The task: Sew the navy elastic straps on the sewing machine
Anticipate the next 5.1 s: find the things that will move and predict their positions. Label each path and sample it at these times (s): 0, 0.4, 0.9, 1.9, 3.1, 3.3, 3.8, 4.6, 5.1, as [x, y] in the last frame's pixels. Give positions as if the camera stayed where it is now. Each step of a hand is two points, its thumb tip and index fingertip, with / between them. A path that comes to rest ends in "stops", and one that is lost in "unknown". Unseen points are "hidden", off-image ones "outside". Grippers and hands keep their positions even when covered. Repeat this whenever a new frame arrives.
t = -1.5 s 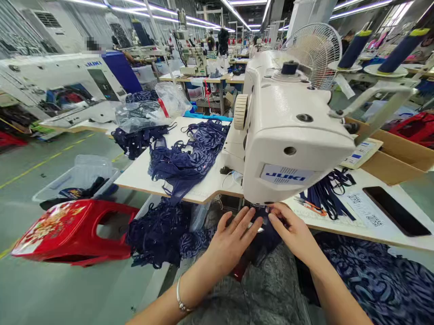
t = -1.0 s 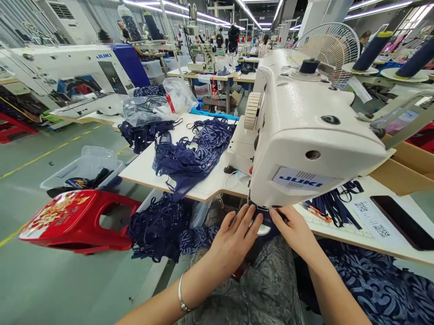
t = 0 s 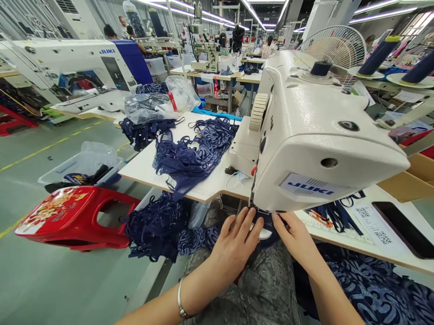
navy patterned lace bra: [267, 235] [267, 235] [269, 237] [267, 249] [265, 242] [267, 242] [265, 251] [266, 253] [260, 235]
navy elastic strap: hidden hidden hidden hidden hidden [314, 194] [329, 209] [285, 215] [276, 215]
left hand: [257, 237]/[260, 219] [258, 236]/[261, 220] [261, 237]/[263, 227] [247, 238]/[263, 223] [243, 232]/[260, 219] [243, 231]/[262, 219] [251, 241]/[259, 238] [258, 240]/[268, 231] [261, 248]/[273, 237]
right hand: [272, 216]/[268, 217] [276, 216]/[276, 216] [281, 232]/[277, 233] [275, 213]/[274, 209] [300, 195]/[298, 199] [309, 195]/[312, 198] [348, 201]/[340, 204] [282, 211]/[280, 207] [274, 211]/[272, 206]

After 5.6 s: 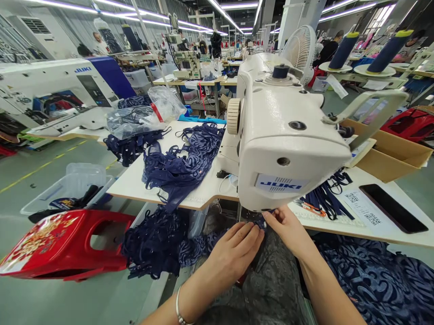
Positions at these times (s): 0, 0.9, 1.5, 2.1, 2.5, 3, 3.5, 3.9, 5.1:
navy patterned lace bra: [255, 235] [255, 229] [255, 226] [257, 225] [257, 225] [259, 226] [260, 225] [256, 225] [250, 241]
left hand: [253, 248]/[264, 234] [259, 250]/[266, 231] [269, 239]/[265, 220] [268, 236]/[265, 219] [268, 236]/[264, 219] [266, 234]/[260, 218] [266, 238]/[262, 220] [266, 237]/[263, 219] [237, 233]/[234, 229]
right hand: [264, 211]/[263, 209] [262, 209]/[262, 206] [260, 199]/[254, 193] [263, 198]/[258, 195] [263, 200]/[256, 195] [260, 201]/[253, 197] [261, 202]/[252, 201] [260, 201]/[252, 190] [258, 198]/[250, 190]

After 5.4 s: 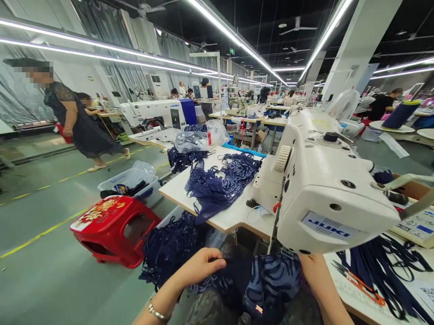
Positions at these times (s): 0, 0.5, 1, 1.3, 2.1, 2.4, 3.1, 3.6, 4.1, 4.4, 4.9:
navy patterned lace bra: [261, 283] [245, 277] [262, 296] outside outside outside outside [295, 315] [296, 316] [296, 319] outside
navy elastic strap: hidden hidden hidden [316, 312] [301, 308] [302, 308] [320, 314] [305, 291] [331, 318] [330, 318] [326, 311]
left hand: [229, 262]/[215, 269] [205, 226]/[202, 220] [265, 267]/[267, 269] [295, 295]/[300, 293] [288, 303]/[294, 313] [292, 307]/[297, 317] [302, 312]/[296, 306] [302, 301]/[290, 292] [290, 297]/[293, 298] [288, 303]/[298, 306] [297, 306]/[301, 305]

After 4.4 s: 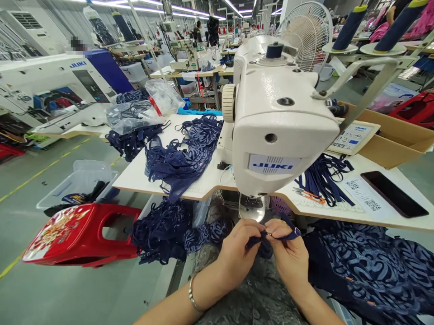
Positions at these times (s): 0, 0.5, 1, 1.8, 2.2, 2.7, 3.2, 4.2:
navy patterned lace bra: [262, 247] [264, 251] [267, 248] [261, 246] [261, 244] [253, 232] [258, 227] [263, 219]
navy elastic strap: [286, 236] [284, 231] [269, 217] [277, 226] [277, 227] [263, 207] [263, 203] [265, 201]
left hand: [256, 238]/[262, 239] [263, 238]/[266, 236] [266, 235]/[263, 233] [259, 232]/[262, 232] [258, 234]/[261, 233] [252, 224]/[243, 218] [255, 234]/[262, 222] [257, 225]/[261, 213]
right hand: [267, 233]/[273, 239] [268, 235]/[269, 237] [271, 215]/[269, 226] [266, 234]/[264, 233] [262, 234]/[263, 233] [258, 216]/[257, 215] [257, 208]/[260, 202] [263, 194]/[263, 198]

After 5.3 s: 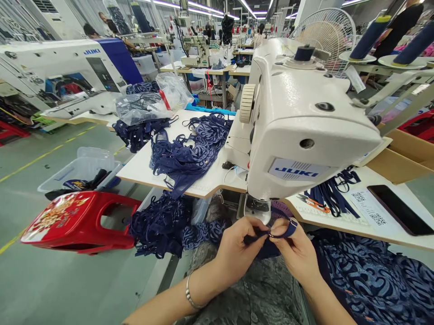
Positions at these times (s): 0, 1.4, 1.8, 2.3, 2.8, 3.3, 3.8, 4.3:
navy patterned lace bra: [266, 247] [268, 254] [266, 252] [260, 238] [265, 230] [266, 218] stops
navy elastic strap: [288, 230] [292, 239] [284, 225] [270, 211] [271, 204] hidden hidden hidden
left hand: [263, 235]/[253, 245] [266, 242]/[259, 244] [266, 239]/[258, 242] [254, 231]/[245, 214] [255, 235]/[265, 226] [263, 225]/[265, 211] stops
right hand: [272, 235]/[271, 236] [272, 238]/[276, 246] [269, 231]/[272, 231] [263, 218]/[265, 218] [269, 201]/[268, 202] [266, 192]/[263, 183] [267, 188]/[260, 184] [266, 189]/[263, 188]

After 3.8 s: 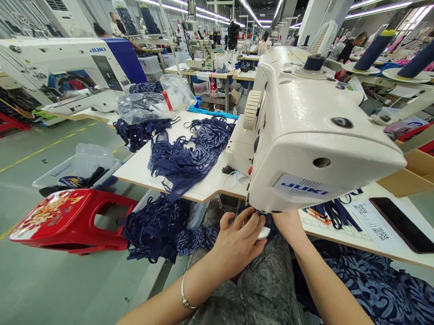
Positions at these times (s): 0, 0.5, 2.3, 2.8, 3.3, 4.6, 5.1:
navy patterned lace bra: [268, 227] [268, 230] [220, 249] [275, 257] [273, 259] [266, 253] [269, 238]
navy elastic strap: hidden hidden hidden hidden hidden [268, 280] [275, 261]
left hand: [264, 237]/[266, 219] [264, 237]/[266, 219] [185, 223]/[186, 222] [265, 265]/[260, 254] [268, 268]/[258, 258] [253, 241]/[266, 232] [253, 230]/[262, 218]
right hand: [268, 197]/[261, 193] [268, 198]/[264, 196] [236, 253]/[227, 265] [282, 234]/[271, 236] [272, 231]/[267, 233] [271, 221]/[266, 217] [270, 209]/[273, 211]

